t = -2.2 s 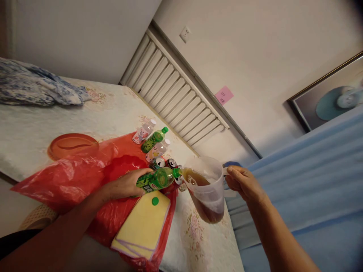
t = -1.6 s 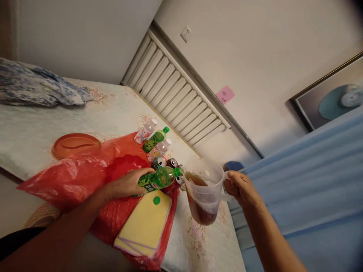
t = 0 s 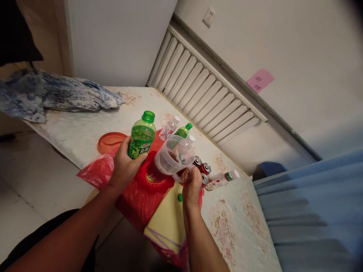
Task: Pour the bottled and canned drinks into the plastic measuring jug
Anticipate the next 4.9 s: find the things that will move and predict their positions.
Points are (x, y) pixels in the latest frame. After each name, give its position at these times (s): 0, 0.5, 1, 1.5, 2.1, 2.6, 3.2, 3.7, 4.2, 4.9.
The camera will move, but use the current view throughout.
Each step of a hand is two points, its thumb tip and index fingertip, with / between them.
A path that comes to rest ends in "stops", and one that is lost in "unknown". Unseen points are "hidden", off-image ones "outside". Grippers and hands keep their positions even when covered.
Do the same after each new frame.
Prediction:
green tea bottle: (142, 137) (148, 166) (194, 233) outside outside outside outside outside outside (259, 220)
green bottle cap: (180, 197) (180, 197) (204, 213) (262, 251) (273, 269) outside outside (251, 242) (264, 247) (271, 210)
left hand: (146, 152)/(136, 137) (150, 177)/(138, 159) (178, 235)/(170, 201) (197, 266)/(193, 225) outside/(202, 234) outside/(204, 236) outside/(203, 236) outside/(205, 233) outside/(218, 232) (182, 207)/(180, 208)
right hand: (196, 167)/(190, 176) (187, 200)/(189, 193) unknown

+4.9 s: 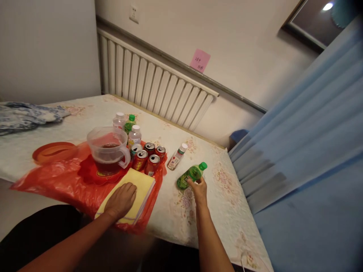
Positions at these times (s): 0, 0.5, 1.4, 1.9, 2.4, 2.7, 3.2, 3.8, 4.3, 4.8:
green tea bottle: (191, 177) (187, 165) stops
green bottle cap: (203, 166) (195, 155) stops
clear bottle with white and yellow label: (134, 138) (134, 138) (134, 138) (134, 138) (134, 138) (134, 138) (134, 138) (134, 138) (143, 139) (155, 141)
white bottle cap: (136, 128) (136, 128) (136, 128) (136, 128) (136, 128) (136, 128) (136, 128) (136, 128) (147, 129) (165, 129)
left hand: (135, 191)/(136, 194) (135, 192)/(136, 193) (135, 192)/(136, 193) (135, 192)/(136, 194) (134, 192)/(135, 193) (133, 192)/(134, 194) (131, 194)/(135, 194) (137, 195)/(139, 193) (134, 199)/(139, 194) (136, 186)/(139, 187)
right hand: (188, 179)/(192, 176) (184, 167)/(188, 164) (180, 174)/(184, 170) (180, 175)/(185, 171) (182, 187)/(181, 183) (178, 201)/(175, 197) (173, 202)/(172, 198) (151, 149)/(152, 147) (132, 133)/(133, 129) (158, 130)/(165, 127)

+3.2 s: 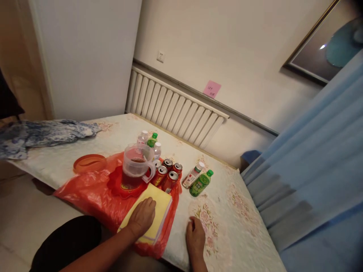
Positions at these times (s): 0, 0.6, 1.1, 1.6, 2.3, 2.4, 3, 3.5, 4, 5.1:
clear plastic measuring jug: (137, 166) (137, 166) (137, 166) (137, 166) (137, 166) (137, 166) (137, 166) (137, 166) (137, 166) (165, 149)
clear bottle with white and yellow label: (157, 152) (157, 152) (167, 154) (181, 158) (157, 207) (156, 207) (155, 213) (155, 215) (150, 217) (143, 183)
white bottle cap: (158, 145) (158, 145) (173, 146) (194, 148) (171, 187) (169, 186) (178, 182) (153, 196) stops
left hand: (152, 209)/(154, 210) (158, 211)/(159, 209) (156, 214)/(159, 210) (158, 201)/(160, 202) (156, 217)/(168, 197) (155, 215)/(166, 198) (149, 217)/(164, 203) (141, 227)/(159, 208) (135, 230)/(154, 211) (128, 195)/(149, 179)
right hand: (192, 223)/(189, 219) (173, 165)/(173, 162) (155, 149)/(155, 145) (186, 148)/(190, 145) (165, 187)/(165, 186) (165, 185)/(165, 185) (174, 182)/(174, 178) (149, 198)/(151, 199) (155, 172)/(154, 172) (186, 143)/(186, 153)

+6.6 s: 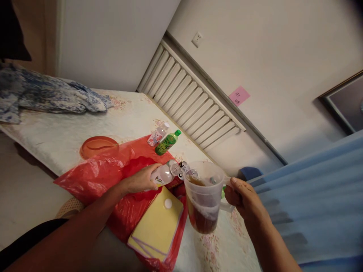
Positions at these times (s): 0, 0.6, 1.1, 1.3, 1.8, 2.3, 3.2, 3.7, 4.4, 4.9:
clear plastic measuring jug: (204, 196) (205, 196) (205, 196) (205, 196) (206, 196) (207, 196) (207, 197) (202, 197) (181, 183) (162, 163)
clear bottle with white and yellow label: (163, 175) (164, 176) (164, 176) (163, 176) (163, 176) (163, 177) (162, 177) (162, 178) (150, 150) (133, 144)
left hand: (157, 186)/(166, 168) (158, 187)/(166, 169) (157, 187)/(166, 170) (157, 187)/(166, 170) (156, 187)/(165, 170) (156, 187)/(165, 171) (156, 187)/(165, 171) (155, 189)/(164, 174) (151, 163)/(146, 145) (139, 154)/(129, 140)
right hand: (232, 177)/(236, 196) (228, 174)/(236, 191) (227, 171)/(237, 189) (226, 171)/(236, 188) (227, 170)/(236, 186) (227, 170)/(237, 186) (226, 171)/(236, 186) (226, 176)/(232, 193) (220, 171)/(217, 189) (187, 164)/(185, 178)

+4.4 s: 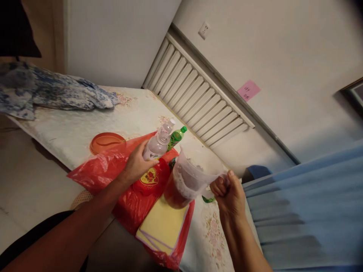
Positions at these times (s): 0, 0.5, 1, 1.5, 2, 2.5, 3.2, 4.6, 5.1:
clear plastic measuring jug: (188, 180) (168, 159) stops
clear bottle with white and yellow label: (156, 147) (139, 140) (141, 141) (142, 164) (199, 248) outside outside (252, 231) (240, 212)
white bottle cap: (174, 199) (174, 199) (174, 199) (176, 201) (212, 225) outside outside (261, 221) (248, 204)
left hand: (158, 159)/(152, 141) (146, 150)/(136, 136) (146, 152)/(134, 137) (147, 171)/(132, 155) (183, 248)/(175, 212) outside/(197, 236) outside/(200, 237) (175, 209)/(172, 210) (175, 209)/(173, 209)
right hand: (229, 168)/(225, 187) (194, 160)/(191, 174) (192, 176)/(188, 174) (172, 201)/(177, 193) (204, 223)/(202, 210) outside/(234, 256) outside/(235, 255) (239, 224)/(240, 217) (230, 207)/(232, 202)

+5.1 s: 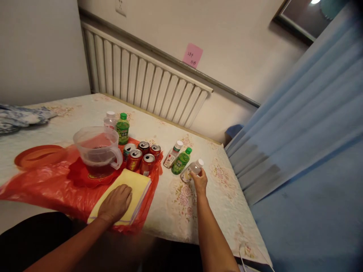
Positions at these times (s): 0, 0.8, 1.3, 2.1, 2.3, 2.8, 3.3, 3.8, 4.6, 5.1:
green tea bottle: (123, 129) (123, 129) (123, 129) (123, 129) (123, 129) (123, 129) (123, 129) (123, 129) (121, 130) (142, 131)
right hand: (191, 171)/(196, 167) (185, 179)/(189, 176) (186, 178)/(188, 176) (186, 178)/(189, 175) (186, 178)/(189, 175) (187, 180)/(191, 177) (180, 193)/(180, 193) (167, 174)/(169, 175) (120, 123)/(118, 121) (147, 120)/(151, 116)

